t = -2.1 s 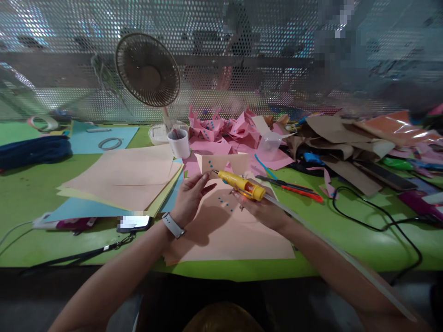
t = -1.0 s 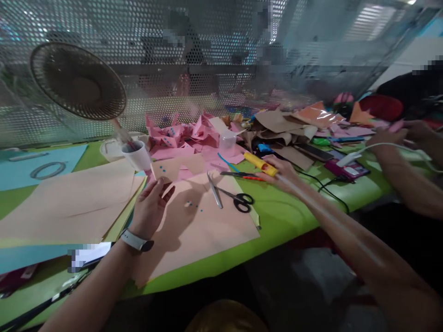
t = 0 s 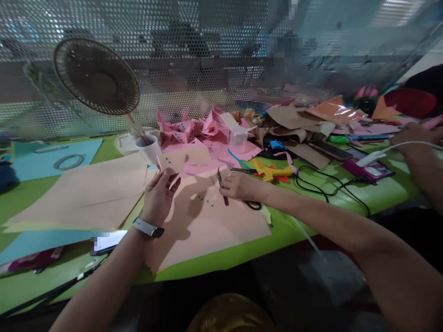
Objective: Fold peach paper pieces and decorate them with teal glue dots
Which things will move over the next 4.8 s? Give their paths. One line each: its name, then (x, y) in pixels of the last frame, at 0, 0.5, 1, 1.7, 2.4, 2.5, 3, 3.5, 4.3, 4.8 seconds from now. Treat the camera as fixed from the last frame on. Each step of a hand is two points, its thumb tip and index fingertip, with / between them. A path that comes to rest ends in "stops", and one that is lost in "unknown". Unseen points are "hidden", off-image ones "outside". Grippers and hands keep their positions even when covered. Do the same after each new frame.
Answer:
metal tweezers: (223, 186) (232, 177) (229, 180) (227, 190) (227, 194) (227, 194) (227, 195) (228, 195) (222, 172) (218, 173)
folded peach paper piece with teal dots: (184, 160) (184, 161) (186, 161) (188, 164) (190, 165) (190, 165) (189, 165) (190, 166) (199, 171) (199, 171)
small teal dot: hidden hidden hidden (208, 203) (208, 203) (208, 203) (208, 203) (207, 204) (192, 177) (188, 175)
left hand: (172, 170)/(169, 173) (172, 171)/(169, 173) (172, 173)/(169, 174) (174, 172)/(172, 175) (176, 174)/(173, 176) (176, 174)/(173, 176) (176, 174)/(173, 176) (176, 173)/(173, 176) (186, 179)/(186, 180) (187, 180)/(188, 180)
right hand: (225, 190)/(225, 193) (235, 179)/(232, 176) (218, 182)/(226, 187) (218, 192)/(219, 192) (216, 197)/(216, 198) (216, 198)/(216, 198) (217, 199)/(216, 198) (217, 197)/(216, 197) (212, 172)/(211, 173) (206, 173)/(203, 171)

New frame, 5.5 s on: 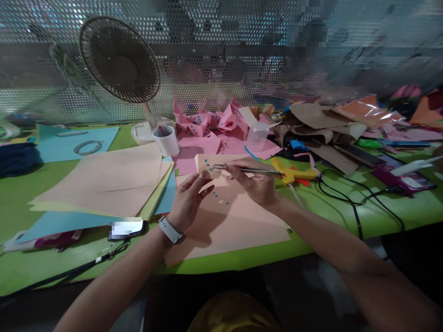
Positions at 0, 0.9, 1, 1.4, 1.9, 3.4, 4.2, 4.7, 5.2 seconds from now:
metal tweezers: (248, 170) (243, 175) (243, 175) (242, 178) (243, 181) (240, 171) (235, 165) (249, 166) (251, 190)
folded peach paper piece with teal dots: (221, 165) (222, 166) (222, 166) (222, 166) (221, 168) (222, 175) (215, 173) (200, 171) (195, 166)
small teal dot: (210, 169) (209, 170) (209, 170) (209, 170) (210, 172) (213, 177) (200, 172) (179, 170) (177, 166)
left hand: (207, 174)/(207, 174) (208, 175)/(208, 175) (208, 174)/(208, 175) (206, 175)/(204, 177) (210, 177)/(207, 181) (215, 180)/(213, 183) (226, 191)/(228, 185) (214, 177)/(214, 178) (209, 175)/(205, 169)
right hand: (229, 169)/(223, 168) (225, 175)/(222, 172) (225, 175)/(222, 173) (224, 178)/(220, 176) (223, 180)/(221, 179) (224, 171)/(220, 164) (217, 162)/(210, 158) (236, 166)/(223, 156) (247, 188)/(232, 185)

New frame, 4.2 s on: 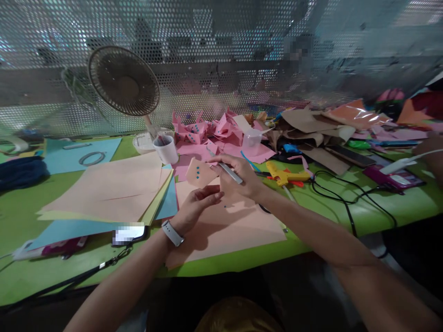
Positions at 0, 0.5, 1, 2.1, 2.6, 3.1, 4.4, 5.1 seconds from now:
yellow hot glue gun: (285, 175) (285, 175) (285, 175) (282, 149) (237, 177) (235, 182) stops
metal tweezers: (228, 170) (240, 169) (246, 193) (242, 195) stops
folded peach paper piece with teal dots: (211, 178) (197, 176) (193, 172) (187, 177) stops
small teal dot: (197, 177) (179, 176) (176, 172) (169, 179) (172, 178) stops
left hand: (222, 194)/(224, 188) (211, 182)/(211, 183) (206, 179)/(203, 175) (204, 179)/(204, 177) (207, 179)/(205, 178) stops
right hand: (213, 168)/(206, 164) (230, 170)/(219, 162) (243, 191)/(229, 189) (269, 160)/(271, 151) (229, 189)/(227, 186) (230, 191)/(229, 192) stops

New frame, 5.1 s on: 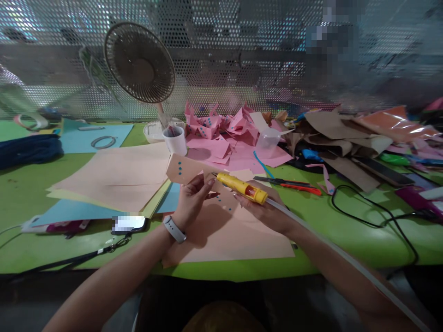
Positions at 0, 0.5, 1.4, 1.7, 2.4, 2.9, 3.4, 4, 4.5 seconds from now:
yellow hot glue gun: (242, 188) (263, 187) (295, 185) stops
metal tweezers: (253, 203) (253, 203) (253, 203) (250, 198) (253, 188) (246, 187) (239, 195) stops
folded peach paper piece with teal dots: (195, 172) (192, 172) (188, 167) (186, 168) (182, 166) (185, 167) stops
small teal dot: (180, 172) (175, 171) (171, 168) (168, 167) (163, 168) (167, 169) stops
left hand: (216, 180)/(216, 177) (211, 177)/(211, 176) (205, 172)/(203, 169) stops

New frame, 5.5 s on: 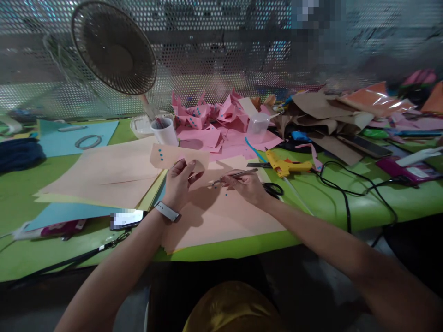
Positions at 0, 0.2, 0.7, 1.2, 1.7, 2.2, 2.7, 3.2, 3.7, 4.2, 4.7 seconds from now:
metal tweezers: (234, 175) (235, 175) (236, 175) (235, 176) (253, 166) (254, 167) (252, 169) (251, 170) (249, 176) (252, 167) (248, 163)
folded peach paper piece with teal dots: (180, 159) (180, 158) (180, 158) (182, 159) (188, 161) (203, 167) stops
small teal dot: (162, 160) (163, 159) (162, 159) (164, 160) (171, 162) (185, 167) stops
small teal dot: hidden hidden hidden (210, 187) (218, 169) (218, 166) (217, 167) (217, 169) stops
left hand: (198, 162)/(195, 162) (198, 162)/(195, 161) (198, 162)/(195, 162) (200, 163)/(196, 164) (206, 166)/(204, 167) (221, 174)/(219, 172) (221, 174)/(220, 173) (215, 172)/(210, 178) (218, 173)/(214, 178) (219, 172)/(217, 176) (219, 172)/(218, 175)
right hand: (223, 179)/(221, 180) (224, 178)/(222, 178) (224, 179)/(221, 179) (224, 179)/(221, 179) (238, 167)/(234, 167) (238, 168)/(234, 165) (236, 170)/(232, 167) (236, 169)/(231, 167) (231, 178)/(226, 173) (238, 168)/(234, 166) (239, 159)/(236, 164)

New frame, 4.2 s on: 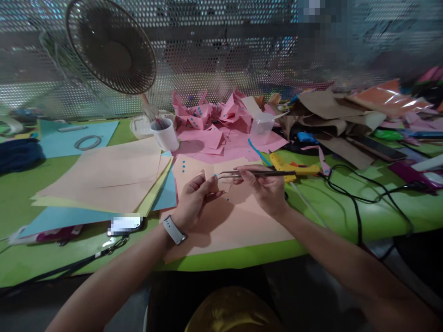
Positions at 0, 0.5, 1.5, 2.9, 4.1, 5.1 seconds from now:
right hand: (240, 174)/(236, 172) (241, 164)/(238, 169) (243, 163)/(239, 169) stops

